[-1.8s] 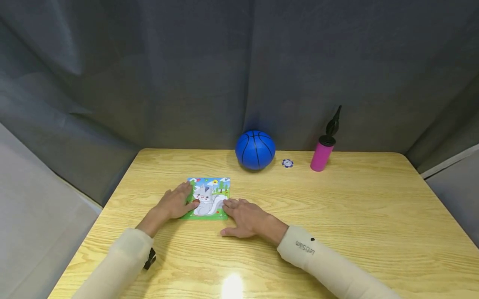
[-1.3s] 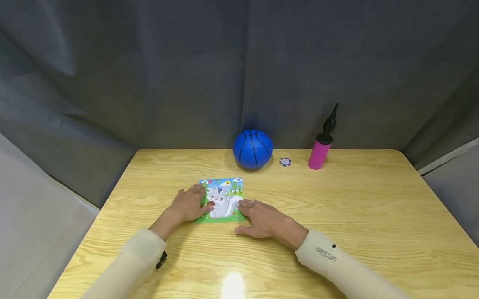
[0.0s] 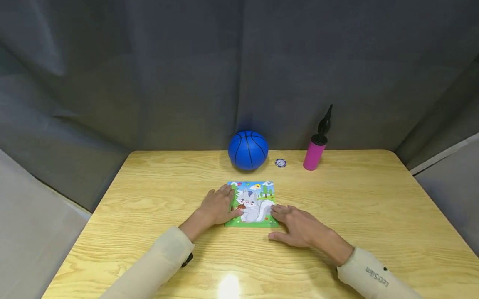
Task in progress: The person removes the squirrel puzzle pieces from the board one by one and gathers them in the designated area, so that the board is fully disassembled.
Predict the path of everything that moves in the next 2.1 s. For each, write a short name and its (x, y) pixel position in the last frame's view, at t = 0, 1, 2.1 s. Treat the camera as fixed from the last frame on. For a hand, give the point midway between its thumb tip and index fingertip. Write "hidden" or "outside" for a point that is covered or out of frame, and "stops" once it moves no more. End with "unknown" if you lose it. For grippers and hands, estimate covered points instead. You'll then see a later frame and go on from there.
left hand: (245, 199) (267, 208) unknown
right hand: (275, 221) (280, 189) (272, 191)

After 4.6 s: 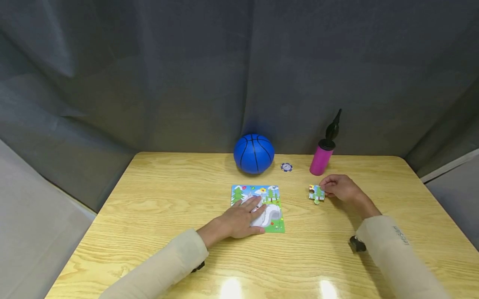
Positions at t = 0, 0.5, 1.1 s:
puzzle piece with sun and trees: (317, 194) (337, 196) (338, 199)
right hand: (325, 186) (344, 189) (326, 183)

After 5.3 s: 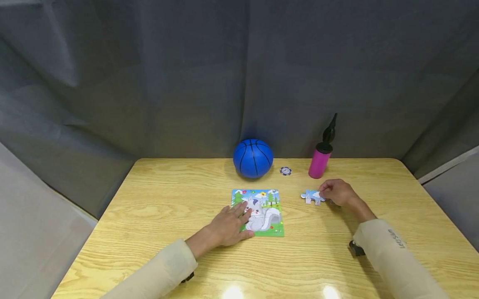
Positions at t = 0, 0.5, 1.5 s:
right hand: (324, 192) (327, 192) (276, 191)

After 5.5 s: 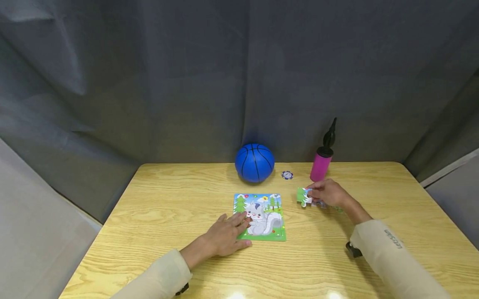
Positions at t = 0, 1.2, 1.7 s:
right hand: (312, 190) (310, 189) (292, 196)

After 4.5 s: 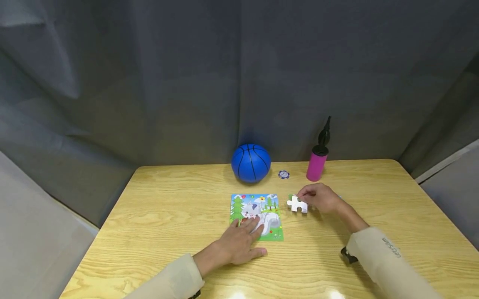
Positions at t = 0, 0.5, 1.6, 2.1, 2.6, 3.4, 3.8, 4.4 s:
squirrel tail puzzle piece: (298, 204) (329, 207) (343, 221) stops
right hand: (305, 196) (333, 198) (347, 208) (327, 202) (290, 200) (266, 208) stops

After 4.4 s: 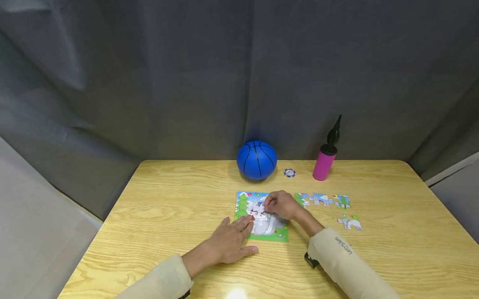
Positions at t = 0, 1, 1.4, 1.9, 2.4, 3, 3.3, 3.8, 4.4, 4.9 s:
squirrel face puzzle piece: (260, 213) (285, 206) (307, 211) (326, 218) stops
right hand: (272, 206) (297, 198) (317, 201) (334, 209) (335, 212) (315, 203) (294, 202) (269, 205) (261, 209) (260, 208)

